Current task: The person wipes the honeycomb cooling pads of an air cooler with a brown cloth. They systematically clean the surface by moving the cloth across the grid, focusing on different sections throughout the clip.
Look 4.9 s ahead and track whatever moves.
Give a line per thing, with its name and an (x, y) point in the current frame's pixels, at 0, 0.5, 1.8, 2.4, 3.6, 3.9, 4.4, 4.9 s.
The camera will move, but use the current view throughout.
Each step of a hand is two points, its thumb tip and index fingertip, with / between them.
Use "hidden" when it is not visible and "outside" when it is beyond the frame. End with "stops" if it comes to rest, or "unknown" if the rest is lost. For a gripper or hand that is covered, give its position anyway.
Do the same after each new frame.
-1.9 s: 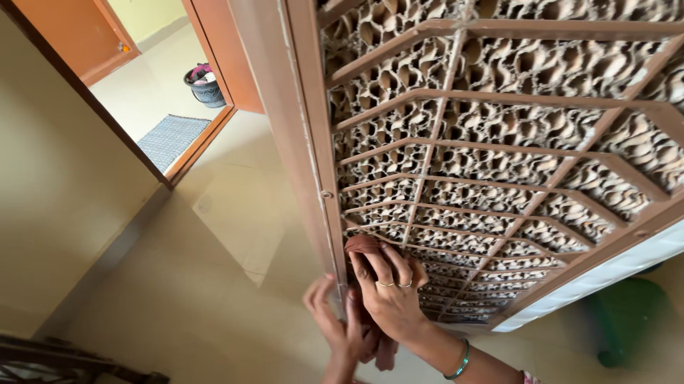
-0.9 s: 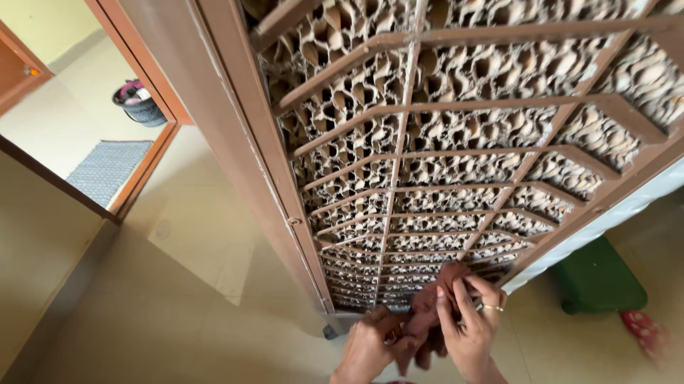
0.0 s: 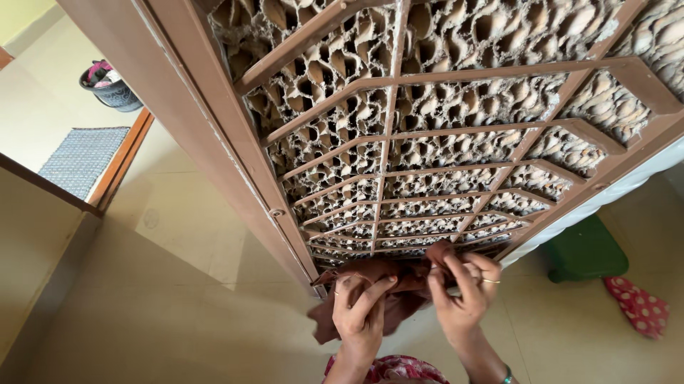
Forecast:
brown cloth: (393, 290) (395, 285) (416, 291) (415, 293) (450, 283) (456, 285) (470, 282) (442, 290)
left hand: (384, 289)/(388, 278) (379, 289)/(381, 273) (384, 264)/(399, 253) (392, 267)/(389, 259) (404, 276)/(396, 269) (417, 283)/(409, 277) (431, 290)/(426, 283) (414, 270)/(406, 261)
right hand: (436, 268)/(447, 255) (416, 262)/(425, 252) (438, 274)/(444, 263) (450, 265)/(455, 257) (477, 238)/(500, 223) (489, 249)/(483, 230) (506, 232)/(482, 210) (492, 247)/(499, 224)

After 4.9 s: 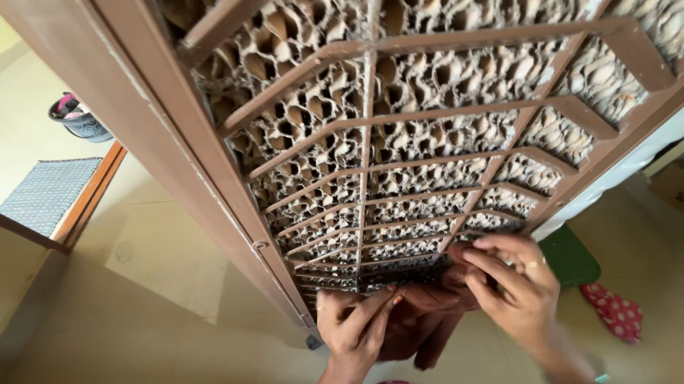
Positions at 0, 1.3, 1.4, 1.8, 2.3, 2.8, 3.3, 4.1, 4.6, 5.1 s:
brown cloth: (422, 313) (394, 283) (397, 275) (445, 283) (419, 273) (415, 283) (412, 282) (425, 294) (411, 304) (397, 312)
left hand: (396, 294)/(386, 287) (435, 279)/(439, 257) (432, 275)/(432, 257) (435, 285)/(438, 264) (435, 295)/(444, 269) (425, 303)/(420, 292) (422, 301)/(428, 284) (410, 315)/(405, 302) (398, 314)/(396, 304) (384, 319)/(381, 311)
right hand: (466, 268)/(468, 247) (452, 257)/(460, 244) (454, 260)/(461, 245) (457, 265)/(467, 248) (454, 276)/(466, 253) (451, 278)/(459, 268) (440, 283)/(450, 273) (475, 270)/(488, 266) (429, 284)/(434, 278) (424, 290)/(431, 280)

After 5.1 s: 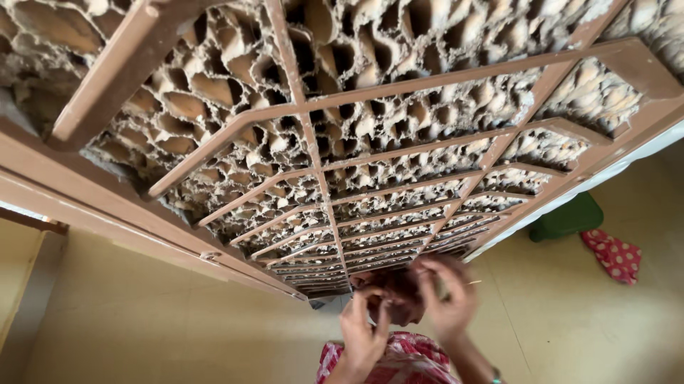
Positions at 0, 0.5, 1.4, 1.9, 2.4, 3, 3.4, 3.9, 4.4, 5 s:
brown cloth: (398, 290) (416, 287) (335, 305) (360, 300) (368, 300) (371, 300) (375, 313) (364, 319) (351, 312) (315, 300)
left hand: (384, 297)/(380, 288) (387, 301)/(382, 296) (311, 298)/(302, 287) (336, 282)/(332, 282) (347, 289)/(345, 287) (347, 293)/(339, 293) (342, 318)/(333, 315) (300, 293)/(311, 282) (300, 288)/(306, 286) (306, 293)/(308, 296)
right hand: (427, 265)/(434, 256) (464, 253)/(473, 246) (365, 304)/(371, 299) (390, 292)/(396, 287) (384, 277)/(386, 273) (415, 276)/(425, 275) (411, 299)/(420, 297) (414, 288)/(401, 285) (360, 316)/(366, 294) (321, 307)/(303, 290)

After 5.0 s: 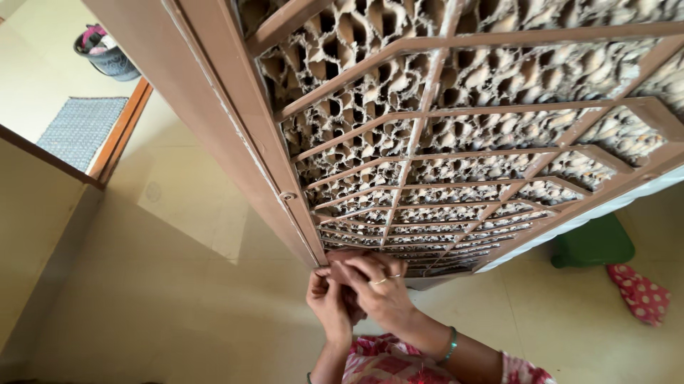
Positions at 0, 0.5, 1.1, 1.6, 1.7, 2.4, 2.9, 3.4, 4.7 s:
brown cloth: (348, 275) (357, 284) (423, 298) (438, 292) (439, 292) (454, 290) (433, 296) (451, 287) (345, 297)
left hand: (335, 271)/(337, 275) (340, 272)/(337, 274) (349, 267)/(332, 269) (350, 264)/(333, 268) (349, 263)/(332, 266) (348, 261)/(332, 266) (349, 262)/(333, 266) (347, 261)/(332, 265) (325, 284)/(328, 276)
right hand: (353, 283)/(340, 264) (354, 285)/(347, 268) (458, 284)/(454, 264) (452, 266)/(459, 260) (466, 265)/(467, 258) (485, 275)/(487, 258) (454, 286)/(457, 265) (486, 274)/(498, 257) (347, 293)/(339, 274)

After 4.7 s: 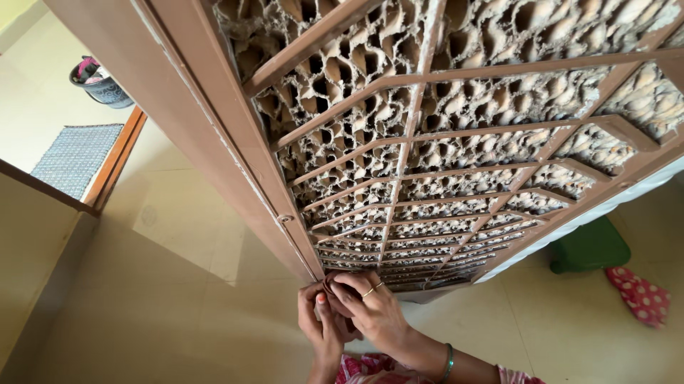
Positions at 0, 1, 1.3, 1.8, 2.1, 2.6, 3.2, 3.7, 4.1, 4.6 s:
brown cloth: (342, 307) (357, 304) (376, 310) (376, 306) (390, 307) (426, 298) (425, 313) (424, 310) (426, 313) (420, 315)
left hand: (321, 296)/(324, 287) (340, 298)/(345, 297) (365, 298)/(366, 301) (380, 298)/(383, 299) (415, 294)/(418, 293) (441, 290)/(440, 293) (362, 291)/(373, 303) (364, 295)/(364, 299) (360, 297)/(364, 303) (354, 291)/(371, 305)
right hand: (344, 304)/(335, 284) (358, 309)/(348, 292) (380, 306)/(372, 294) (388, 306)/(374, 293) (423, 297)/(412, 283) (463, 293)/(451, 278) (474, 304)/(472, 294) (464, 298)/(478, 288) (466, 297)/(475, 290) (454, 297)/(460, 292)

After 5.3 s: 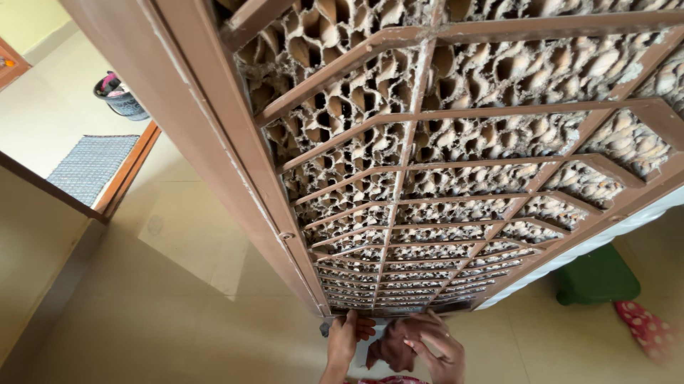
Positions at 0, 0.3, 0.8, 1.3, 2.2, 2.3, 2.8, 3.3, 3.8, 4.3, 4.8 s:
brown cloth: (398, 343) (382, 338) (357, 335) (353, 334) (353, 335) (359, 341) (352, 333) (366, 347) (363, 346) (371, 343) (388, 339)
left hand: (351, 309)/(370, 325) (351, 311)/(361, 315) (349, 313)/(356, 323) (355, 319)/(362, 318) (358, 334)/(362, 320) (359, 335)/(369, 324) (357, 328)/(361, 317) (366, 340)/(362, 321) (358, 344)/(353, 328) (363, 345)/(356, 324) (371, 333)/(378, 319)
right hand: (409, 342)/(413, 331) (401, 322)/(403, 318) (355, 329)/(349, 311) (358, 334)/(340, 311) (362, 340)/(346, 313) (368, 340)/(354, 313) (346, 335)/(339, 309) (369, 330)/(362, 313) (372, 329)/(366, 313) (376, 329)/(371, 315) (406, 324)/(409, 313)

